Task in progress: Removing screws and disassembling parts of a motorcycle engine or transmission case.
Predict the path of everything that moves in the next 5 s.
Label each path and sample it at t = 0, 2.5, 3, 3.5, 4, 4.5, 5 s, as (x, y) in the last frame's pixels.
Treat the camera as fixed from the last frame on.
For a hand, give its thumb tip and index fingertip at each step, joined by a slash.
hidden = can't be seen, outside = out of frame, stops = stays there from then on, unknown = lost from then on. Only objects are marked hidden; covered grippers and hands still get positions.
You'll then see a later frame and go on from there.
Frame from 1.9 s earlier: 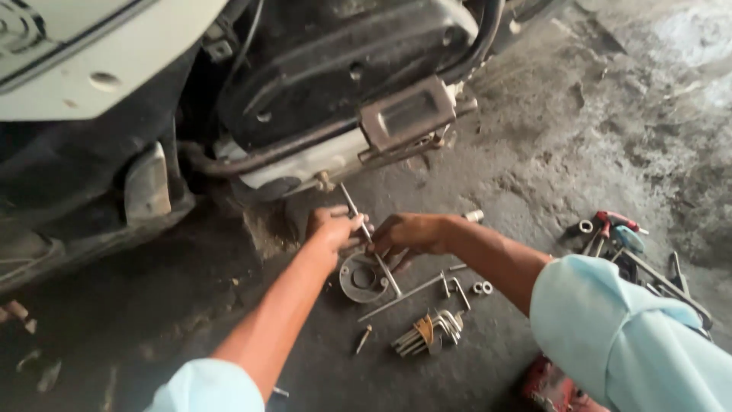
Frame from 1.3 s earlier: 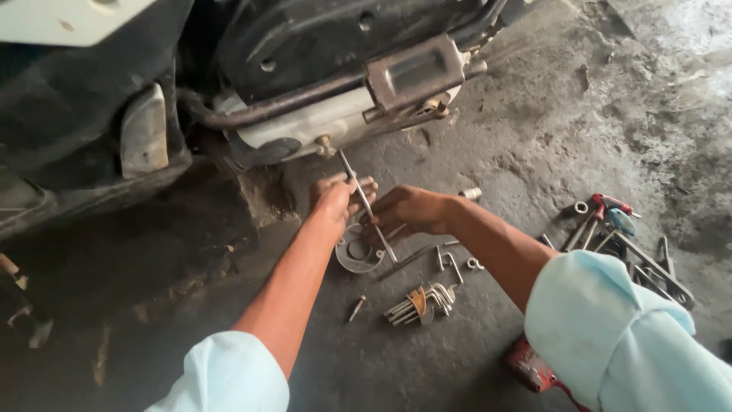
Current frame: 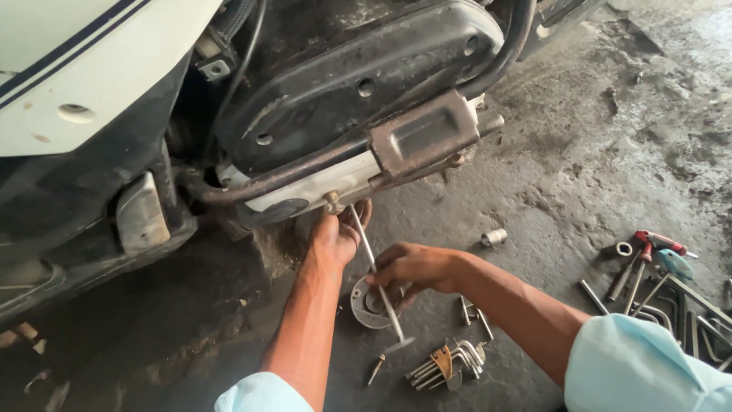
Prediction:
T-handle socket wrench: (379, 280) (505, 339) (505, 339) (505, 339) (505, 339) (501, 327) (517, 327)
left hand: (330, 193)/(347, 193) (297, 171)/(321, 173) (326, 199)/(340, 200) (333, 198)/(338, 198) (316, 194)/(333, 193) (325, 198)/(338, 197) (329, 197)/(337, 199)

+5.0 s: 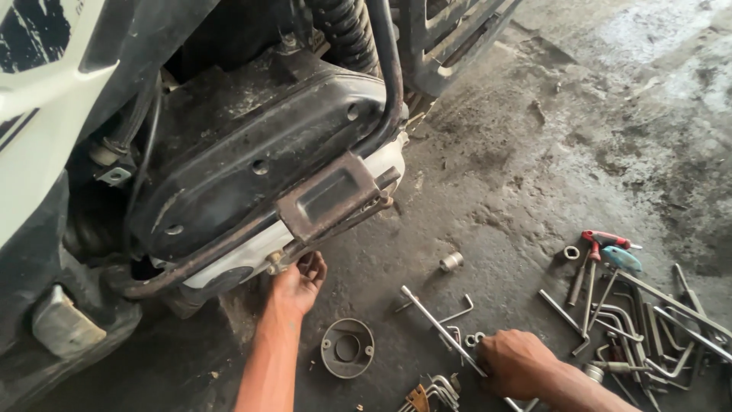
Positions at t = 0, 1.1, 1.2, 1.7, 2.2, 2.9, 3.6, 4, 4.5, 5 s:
T-handle socket wrench: (455, 344) (446, 355) (445, 354) (443, 346) (411, 281) (393, 249) (386, 248) (379, 248) (377, 252) (393, 261)
long hex-head bolt: hidden hidden hidden (400, 364) (402, 307) stops
left hand: (294, 246)/(302, 245) (291, 251)/(301, 252) (295, 255)/(301, 255) (364, 291)/(359, 300) (348, 229)/(365, 223) (342, 228)/(339, 227) (322, 222)/(337, 208) (325, 217)/(338, 203) (363, 239)/(379, 248) (483, 304)/(458, 310)
right hand: (485, 381)/(499, 369) (488, 386)/(495, 370) (486, 384)/(494, 368) (481, 377)/(492, 362) (485, 291)/(448, 313) (423, 294)/(418, 297) (420, 294)/(411, 294) (415, 296)/(408, 295) (409, 294)/(404, 293) (443, 374)/(440, 367)

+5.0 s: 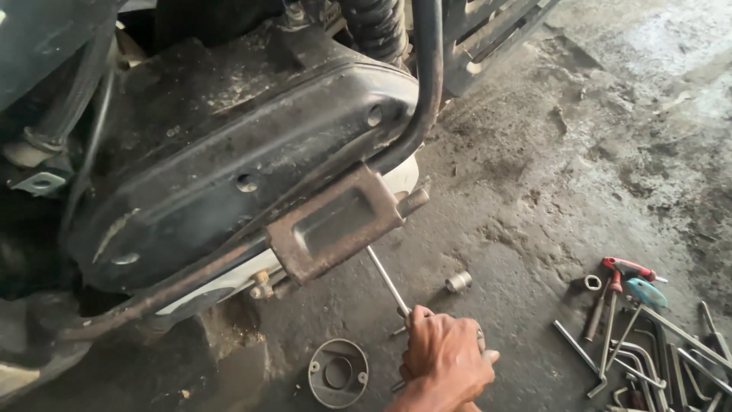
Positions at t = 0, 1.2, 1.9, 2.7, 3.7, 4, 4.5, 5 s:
T-handle socket wrench: (399, 301) (396, 313) (402, 319) (399, 325) (397, 331) (405, 328) (412, 337) (421, 333)
left hand: (500, 357)/(466, 358) (387, 284)/(386, 282) (373, 275)/(383, 273) (377, 272)/(382, 271) (319, 234)/(338, 224) (318, 242)/(331, 234) (313, 238)/(337, 226) (319, 230)/(335, 220)
right hand: (427, 404)/(423, 395) (393, 333)/(398, 321) (390, 330)/(391, 331) (392, 335)/(397, 333) (385, 333)/(392, 335) (391, 341)/(400, 335) (406, 354)/(421, 357) (426, 366)/(441, 368)

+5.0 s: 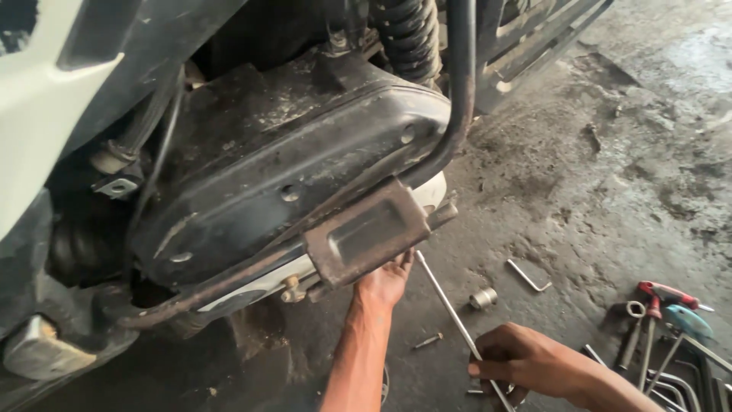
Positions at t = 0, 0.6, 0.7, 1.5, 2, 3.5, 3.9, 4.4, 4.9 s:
T-handle socket wrench: (465, 335) (479, 334) (478, 334) (479, 342) (479, 344) (479, 347) (476, 341) (474, 341) (482, 339)
left hand: (367, 236)/(382, 227) (369, 237)/(377, 232) (371, 235)/(388, 230) (378, 239)/(389, 235) (371, 236)/(381, 231) (382, 241)/(384, 238) (380, 244)/(383, 241) (378, 242)/(384, 241) (447, 285)/(437, 275)
right hand: (471, 367)/(484, 371) (482, 359)/(492, 357) (482, 362)/(493, 361) (483, 368)/(495, 364) (482, 368)/(496, 364) (483, 367)/(493, 364) (483, 364)/(494, 362) (479, 365)/(492, 374) (497, 371)/(503, 376)

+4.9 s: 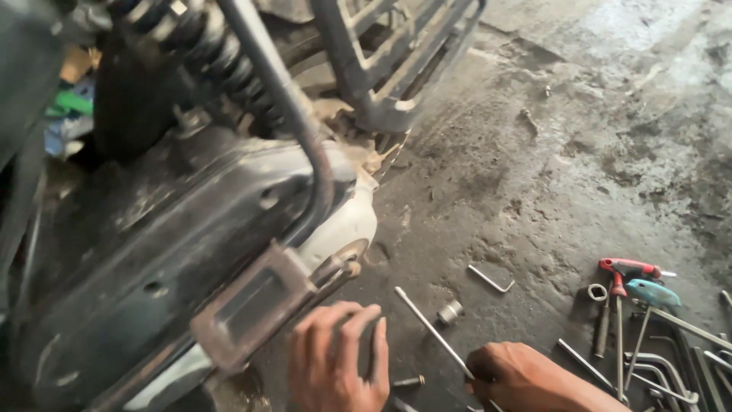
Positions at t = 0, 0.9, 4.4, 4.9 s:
T-handle socket wrench: (453, 353) (426, 340) hidden (415, 363)
left hand: (383, 320)/(372, 311) (365, 268)/(352, 255) (264, 293)/(273, 276) (196, 355)/(199, 345)
right hand: (472, 386)/(482, 386) (480, 384)/(491, 337) unknown

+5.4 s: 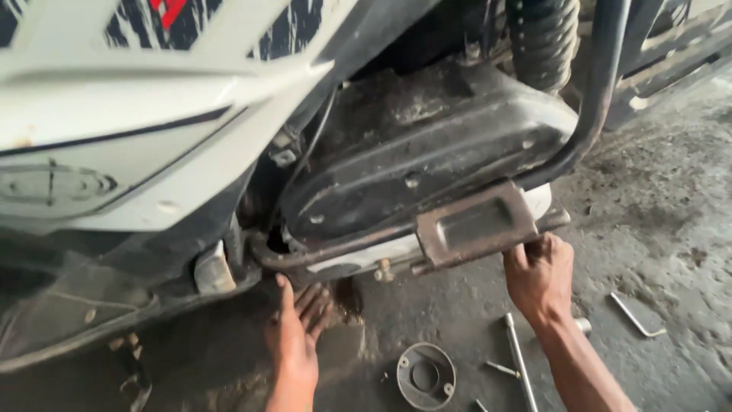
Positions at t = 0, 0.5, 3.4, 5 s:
left hand: (280, 284)/(307, 287) (304, 281)/(318, 301) unknown

